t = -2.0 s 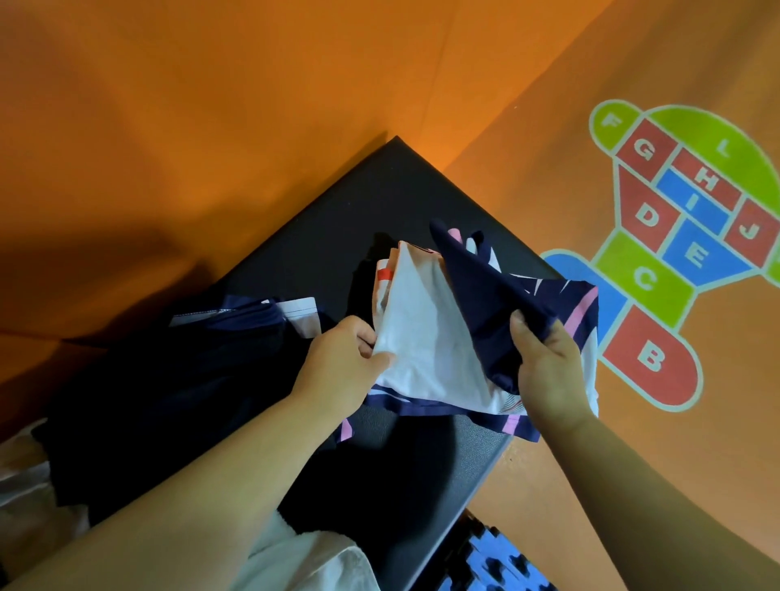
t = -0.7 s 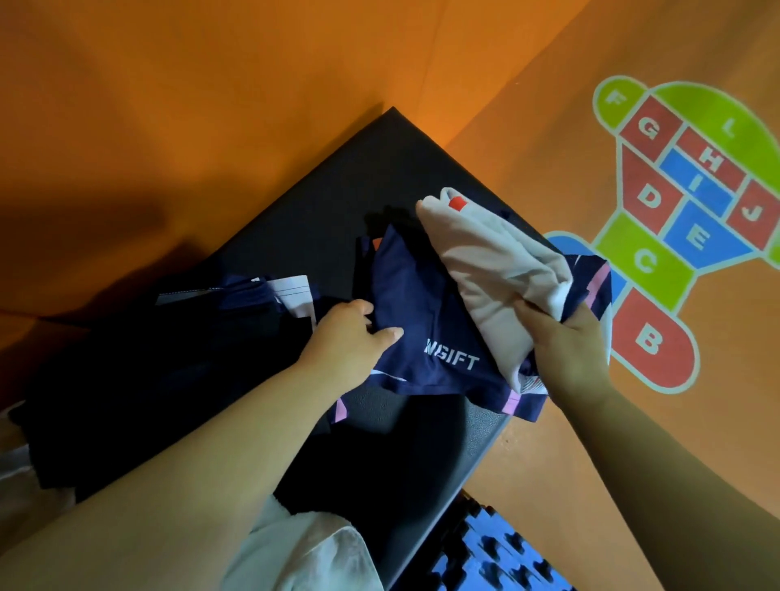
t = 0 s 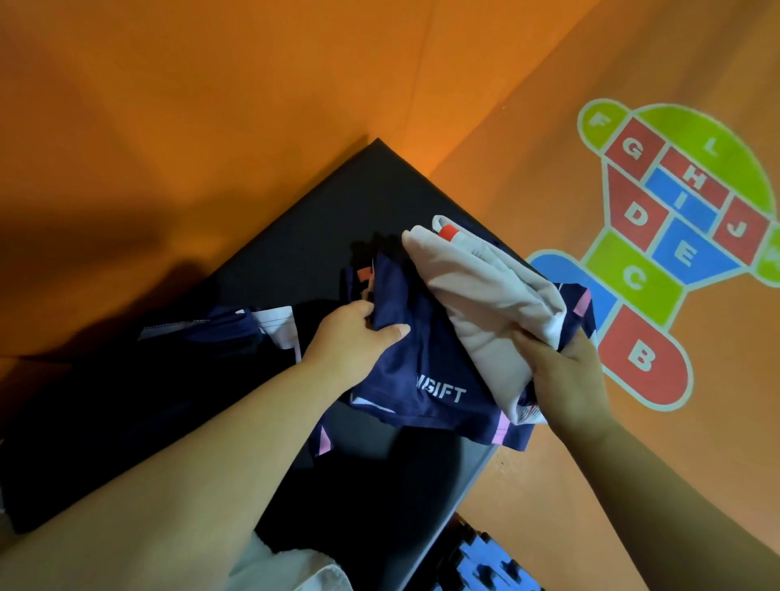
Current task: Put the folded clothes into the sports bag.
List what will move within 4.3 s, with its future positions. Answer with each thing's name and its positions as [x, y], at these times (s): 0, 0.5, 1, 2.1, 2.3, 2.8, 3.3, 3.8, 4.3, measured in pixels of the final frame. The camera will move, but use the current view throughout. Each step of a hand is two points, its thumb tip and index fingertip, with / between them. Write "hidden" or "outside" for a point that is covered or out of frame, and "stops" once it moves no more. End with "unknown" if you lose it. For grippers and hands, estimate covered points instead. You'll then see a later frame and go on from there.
navy NGIFT shorts bundle: [427, 359] [457, 355] [418, 355] [308, 348] [250, 377] [123, 505] [121, 440] [184, 424] [176, 424]
folded navy, white and pink shirts: [500, 311] [521, 310] [512, 316] [494, 331] [486, 343] [483, 337] stops
left hand: [407, 324]/[389, 323] [450, 335]/[439, 306] [406, 291]/[388, 282] [296, 291]/[283, 241] [223, 371]/[205, 333] outside [14, 416]/outside [141, 428]/[129, 394] [135, 410]/[44, 409]
right hand: [517, 325]/[518, 316] [558, 324]/[559, 300] [541, 338]/[541, 318] [443, 355]/[446, 307] [361, 367]/[396, 256] [289, 485]/[304, 472] [234, 343]/[231, 293] [259, 453]/[262, 400] [232, 410]/[296, 376]

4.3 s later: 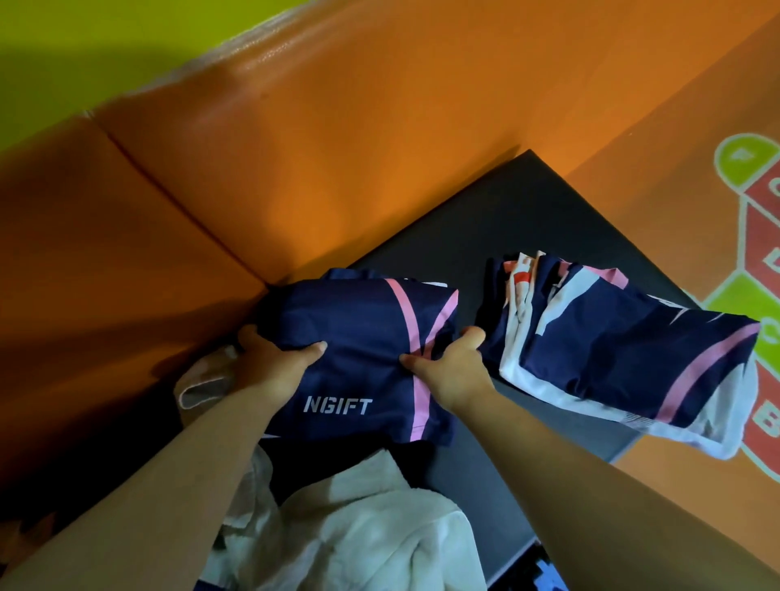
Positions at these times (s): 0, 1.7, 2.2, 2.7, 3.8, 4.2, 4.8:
navy NGIFT shorts bundle: [353, 359] [377, 374] [369, 387] [390, 472] outside outside outside
left hand: [325, 341]/[257, 329] [323, 417]/[327, 415] [256, 497]/[270, 471] outside outside outside outside
right hand: [401, 357]/[451, 342] [368, 405]/[383, 334] [391, 417]/[380, 357] [428, 489]/[415, 462] outside outside outside

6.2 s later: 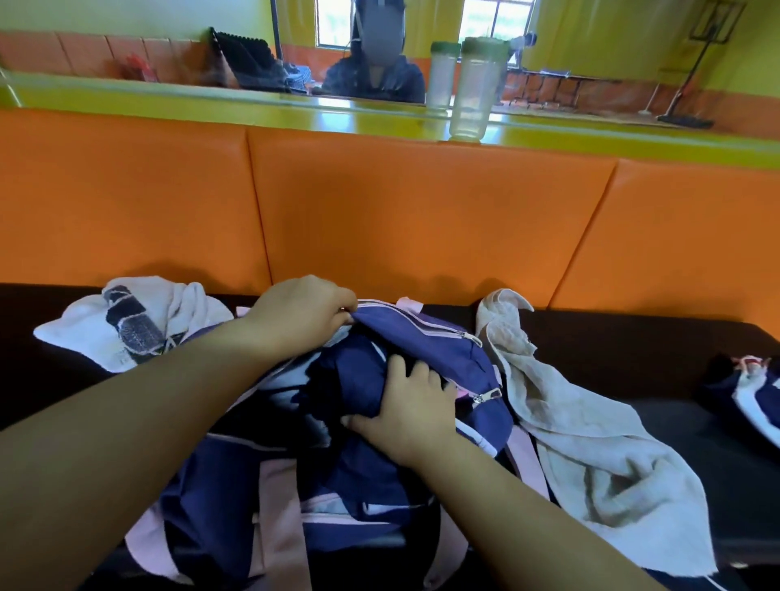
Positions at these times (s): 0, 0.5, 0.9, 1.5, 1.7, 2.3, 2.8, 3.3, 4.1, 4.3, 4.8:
navy NGIFT shorts bundle: [366, 408] [364, 446] [352, 417] [343, 429] [338, 428] [321, 404] [349, 401] [349, 401] [372, 410] [370, 411] [438, 422]
navy sports bag with pink straps: [335, 439] [334, 444] [336, 448] [333, 439] [332, 440] [339, 447] [344, 445] [353, 456] [352, 443] stops
left hand: [355, 309]/[356, 311] [352, 324]/[355, 326] [346, 335]/[354, 328] [303, 491]/[289, 466] [305, 477]/[298, 435] [309, 503]/[317, 462] [340, 491]/[347, 485] [370, 468]/[352, 470] [303, 389]/[356, 354] [299, 386]/[350, 358] [434, 393]/[436, 393]
right hand: [344, 417]/[390, 368] [385, 503]/[368, 411] [344, 455]/[366, 388] [390, 464]/[361, 410] [384, 464]/[353, 401] [356, 430]/[341, 378] [418, 462]/[407, 418] [453, 482]/[435, 427] [429, 419]/[405, 390] [442, 439]/[423, 413] [546, 443]/[526, 429]

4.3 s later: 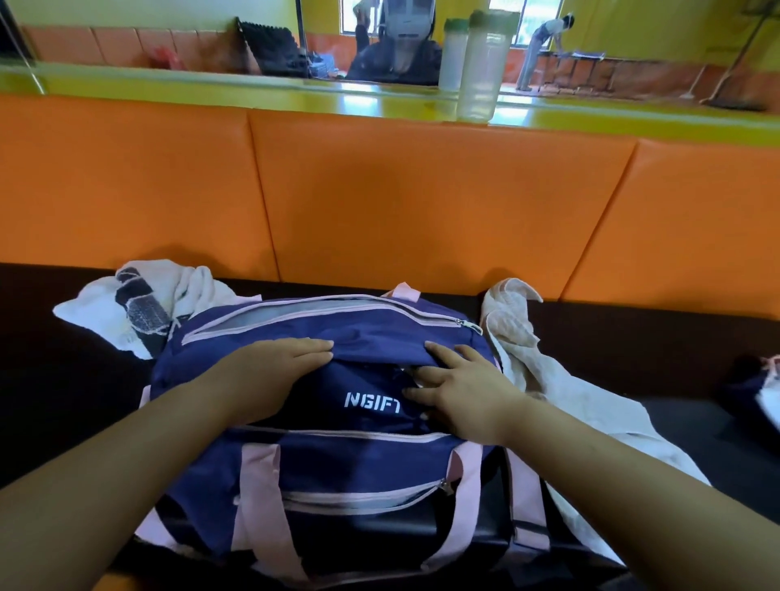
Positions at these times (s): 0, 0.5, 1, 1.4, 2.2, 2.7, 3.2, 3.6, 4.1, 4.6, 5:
navy NGIFT shorts bundle: [360, 396] [421, 412] stops
folded navy, white and pink shirts: [756, 392] [756, 392] [756, 392] outside outside [729, 406] [711, 400] [717, 396] [738, 386] [724, 372] [713, 372]
navy sports bag with pink straps: [335, 426] [378, 345] stops
left hand: [290, 368]/[342, 343] [419, 379]/[424, 379] [642, 409]/[633, 418] [764, 405]/[774, 396] [753, 409]/[744, 397] [621, 367]/[679, 389] [619, 362]/[676, 382] [637, 369]/[664, 384] [676, 371]/[677, 371] [664, 380]/[677, 360] [677, 369]/[658, 356]
right hand: [434, 427]/[416, 400] [536, 436]/[518, 420] outside outside outside outside [758, 414]/outside [750, 400]/outside [741, 390]/[768, 372] [673, 411]/[719, 370] [702, 410]/[715, 371]

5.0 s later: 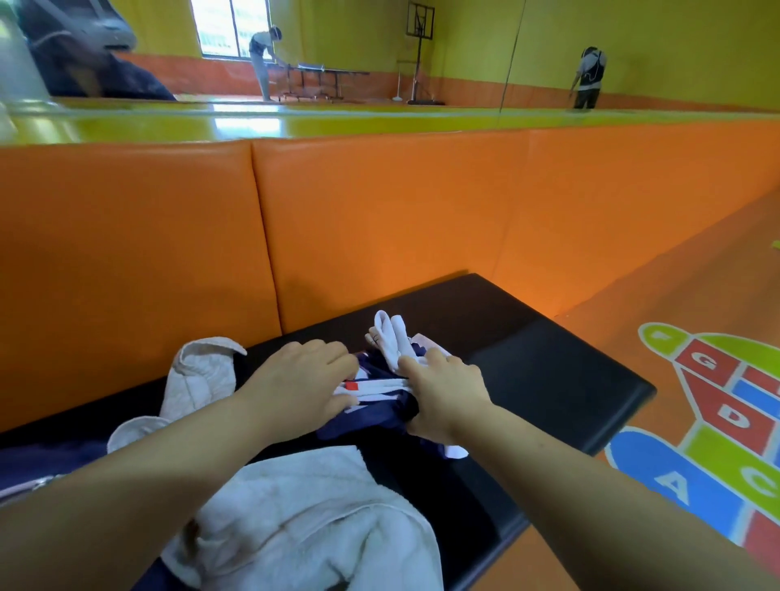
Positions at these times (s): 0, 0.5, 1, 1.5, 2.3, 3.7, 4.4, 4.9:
folded navy, white and pink shirts: [392, 384] [414, 458] [440, 468] [422, 463] outside hidden outside outside
navy sports bag with pink straps: [49, 481] [49, 481] [49, 481] [49, 481] outside outside outside outside
left hand: [356, 403]/[343, 389] [333, 467]/[328, 437] [399, 451]/[427, 403] [378, 468]/[405, 419] outside unknown
right hand: [406, 419]/[407, 370] [431, 496]/[460, 430] [435, 498]/[440, 429] [440, 504]/[444, 429] outside/[56, 567] outside outside outside

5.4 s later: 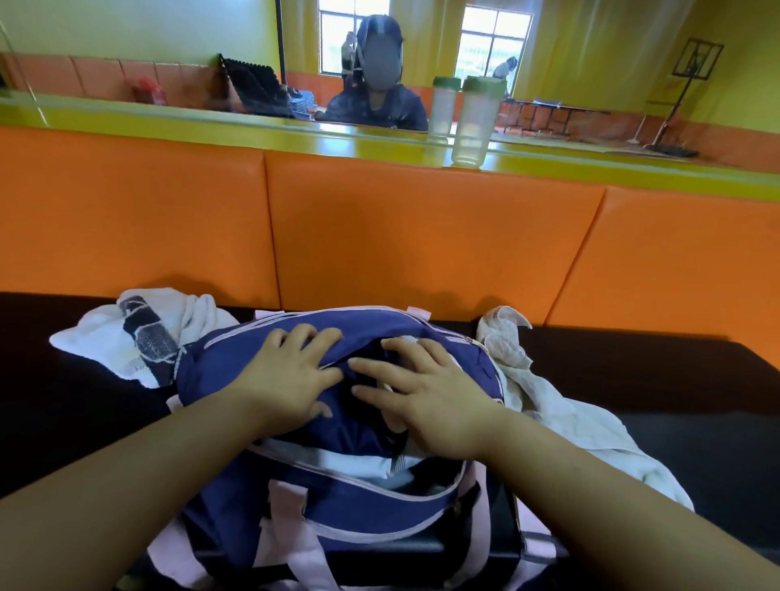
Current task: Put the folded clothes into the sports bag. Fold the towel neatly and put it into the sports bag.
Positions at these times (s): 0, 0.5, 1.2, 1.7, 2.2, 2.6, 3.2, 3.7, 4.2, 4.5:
folded navy, white and pink shirts: [360, 414] [367, 410] [388, 419] [390, 411] [409, 423] [409, 423] [409, 423] [409, 423] hidden hidden
navy sports bag with pink straps: [341, 439] [339, 441] [330, 444] [318, 442] [323, 431] [327, 428] [350, 418] [349, 397] stops
left hand: [334, 412]/[342, 368] [336, 396]/[346, 360] [358, 361]/[430, 330] [385, 350]/[419, 332] [369, 445]/[360, 433] [376, 435]/[367, 430] [231, 516]/[225, 512] [90, 432]/[85, 438] [139, 355]/[107, 322] [136, 356]/[121, 336]
right hand: [391, 414]/[364, 389] [420, 423]/[406, 368] [476, 467]/[417, 421] [449, 428]/[433, 404] [467, 465]/[444, 454] [454, 448]/[446, 442] [359, 478]/[358, 452] [194, 364]/[201, 347] [172, 309]/[194, 299] [156, 332]/[181, 323]

